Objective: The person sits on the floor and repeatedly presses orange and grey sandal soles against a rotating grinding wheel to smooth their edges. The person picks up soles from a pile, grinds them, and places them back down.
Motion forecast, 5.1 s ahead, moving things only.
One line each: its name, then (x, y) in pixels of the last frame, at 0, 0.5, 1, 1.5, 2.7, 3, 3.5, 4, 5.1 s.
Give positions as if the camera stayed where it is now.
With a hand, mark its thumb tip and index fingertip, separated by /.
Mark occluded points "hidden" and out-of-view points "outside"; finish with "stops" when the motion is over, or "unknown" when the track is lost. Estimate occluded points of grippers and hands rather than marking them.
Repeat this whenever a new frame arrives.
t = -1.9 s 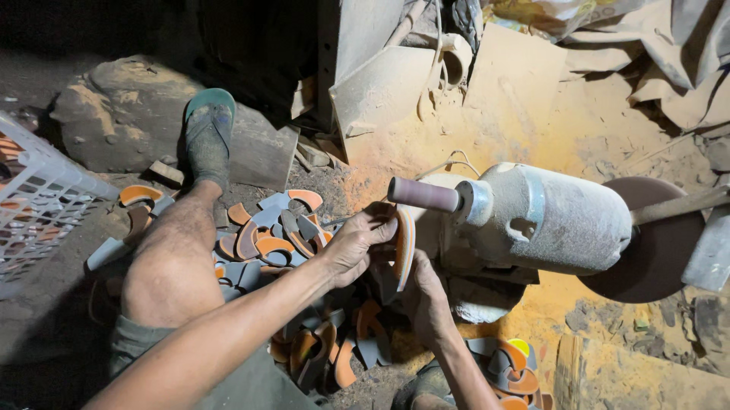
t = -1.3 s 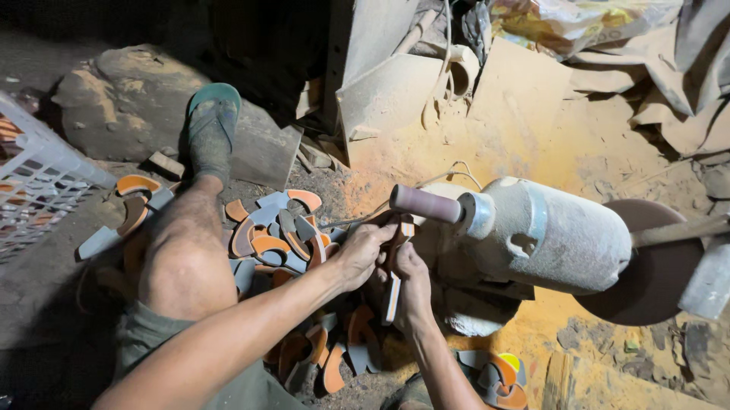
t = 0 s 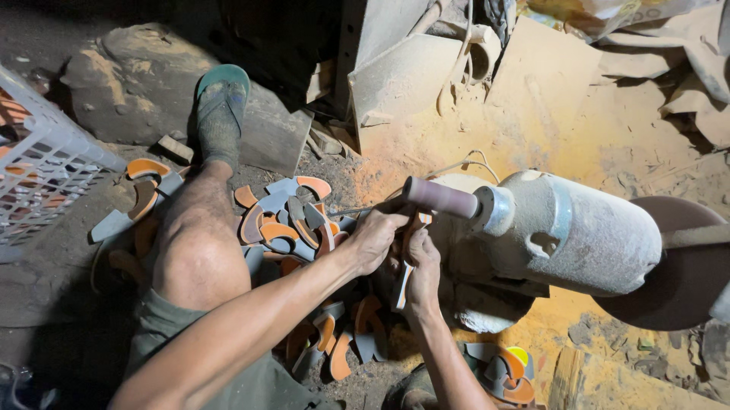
curved orange and grey sole piece: (408, 257) (399, 229) (432, 187) (437, 182) (426, 212) (428, 211) (421, 223) (426, 208) (437, 219)
left hand: (411, 215)/(424, 216) (403, 188)/(412, 190) (418, 199)/(427, 199) (422, 188)/(429, 180) (423, 197)/(432, 191) (420, 198)/(426, 192) (412, 219)/(421, 219) (417, 200)/(427, 196) (423, 199)/(435, 193)
right hand: (423, 232)/(404, 243) (386, 254)/(379, 260) (404, 234)/(401, 247) (409, 218)/(406, 233) (411, 236)/(427, 242) (414, 231)/(431, 242) (413, 243)/(429, 254) (410, 232)/(427, 244) (428, 234)/(432, 232)

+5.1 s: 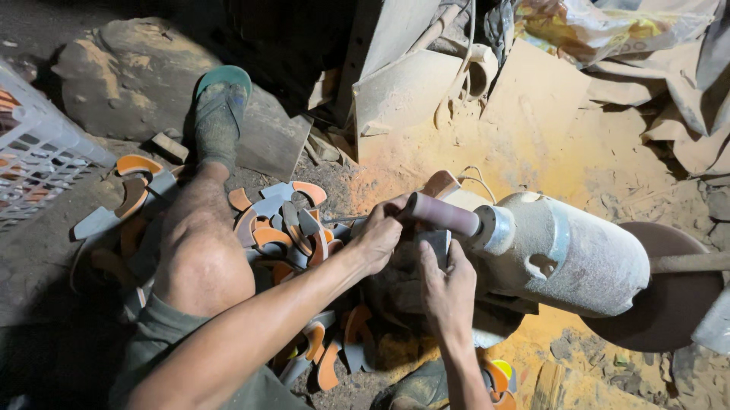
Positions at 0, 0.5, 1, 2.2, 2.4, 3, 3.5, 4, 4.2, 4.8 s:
curved orange and grey sole piece: (432, 229) (414, 252) (423, 228) (406, 254) (403, 259) (422, 226) (413, 240) (432, 225) (428, 225) (401, 237)
left hand: (420, 208)/(431, 203) (399, 241)/(407, 244) (412, 200)/(419, 204) (395, 239)/(397, 238) (391, 245)/(393, 244) (405, 212)/(413, 204) (400, 230)/(411, 229) (414, 210)/(420, 204) (409, 215)/(419, 205) (397, 187)/(407, 203)
right hand: (424, 243)/(427, 242) (428, 274)/(423, 267) (420, 243)/(416, 240) (420, 277)/(413, 273) (421, 282)/(414, 283) (423, 243)/(416, 236) (425, 263)/(418, 256) (424, 240)/(428, 243) (424, 243)/(427, 245) (411, 267)/(410, 276)

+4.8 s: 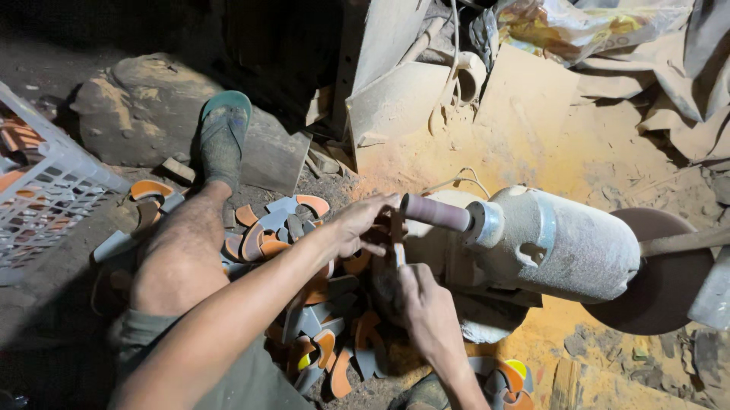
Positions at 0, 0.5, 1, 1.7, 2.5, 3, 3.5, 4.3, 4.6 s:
curved orange and grey sole piece: (398, 241) (413, 230) (410, 234) (409, 230) (411, 248) (408, 244) (410, 248) (404, 258) (404, 263)
left hand: (391, 193)/(402, 209) (407, 168)/(424, 177) (411, 177)/(423, 191) (398, 168)/(413, 177) (416, 191)/(424, 204) (403, 202)/(417, 224) (412, 208)/(423, 214) (404, 227)/(412, 229) (406, 234)/(418, 236)
right hand: (408, 269)/(409, 279) (427, 242)/(415, 248) (418, 247)/(405, 253) (422, 240)/(414, 245) (409, 260)/(399, 254) (410, 261)/(395, 259) (416, 261)/(401, 258) (416, 246)/(394, 263) (415, 249)/(393, 273)

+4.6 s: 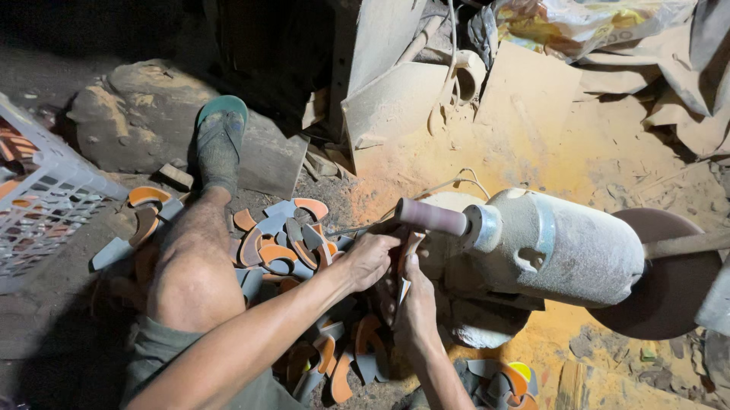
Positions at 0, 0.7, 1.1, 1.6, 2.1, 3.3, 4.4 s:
curved orange and grey sole piece: (404, 271) (420, 204) (423, 202) (422, 203) (409, 219) (412, 219) (408, 254)
left hand: (405, 240)/(418, 242) (400, 222)/(410, 220) (409, 216)/(420, 206) (408, 217)/(420, 211) (402, 222)/(414, 220) (399, 239)/(410, 226) (407, 216)/(419, 203)
right hand: (415, 257)/(392, 281) (385, 249)/(392, 260) (391, 240)/(389, 254) (388, 243)/(387, 248) (397, 258)/(399, 265) (390, 260)/(389, 254) (389, 249)/(389, 265)

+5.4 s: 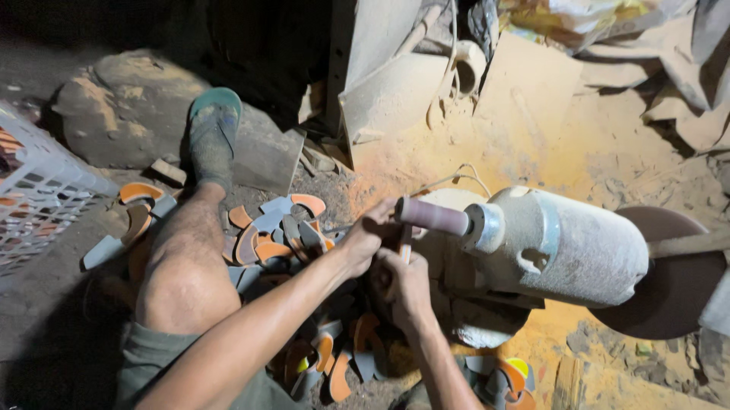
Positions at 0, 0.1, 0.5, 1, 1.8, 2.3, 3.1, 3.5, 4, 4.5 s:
curved orange and grey sole piece: (404, 253) (403, 261) (405, 254) (410, 226) (405, 262) (411, 246) (407, 264) (405, 258) (414, 230) (407, 275)
left hand: (398, 204)/(415, 208) (399, 228)/(410, 222) (400, 226)/(409, 206) (402, 189)/(418, 193) (399, 233)/(410, 217) (408, 212)/(418, 203) (404, 233)/(417, 216) (400, 227)/(416, 221) (405, 196)/(420, 191) (404, 239)/(415, 234)
right hand: (383, 249)/(385, 262) (378, 258)/(381, 274) (382, 251)/(385, 267) (394, 233)/(393, 247) (380, 265)/(383, 282) (390, 248)/(391, 261) (385, 265)/(390, 285) (389, 265)/(392, 278) (401, 242)/(406, 258) (384, 280)/(387, 299)

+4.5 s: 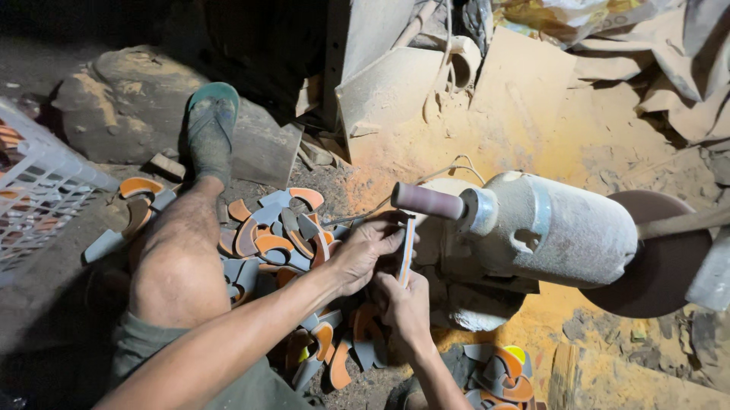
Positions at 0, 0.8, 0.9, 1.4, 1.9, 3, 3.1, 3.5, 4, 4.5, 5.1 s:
curved orange and grey sole piece: (405, 268) (401, 233) (398, 237) (388, 276) (406, 253) (402, 266) (403, 265) (403, 259) (415, 230) (412, 259) (401, 270)
left hand: (403, 233)/(413, 228) (400, 198)/(406, 186) (402, 207)/(406, 194) (390, 226)/(396, 224) (402, 207)/(412, 210) (403, 226)/(417, 224) (409, 225)/(421, 229) (398, 222)/(406, 236) (408, 192)/(413, 206) (404, 224)/(412, 232) (408, 230)/(405, 242)
right hand: (383, 273)/(386, 291) (385, 229)/(385, 245) (385, 238)/(383, 254) (408, 243)/(394, 257) (408, 230)/(402, 244) (418, 237)/(398, 259) (418, 240)/(400, 259) (419, 239)/(405, 251) (427, 225)/(417, 227) (429, 234)/(413, 251) (407, 256)/(393, 269)

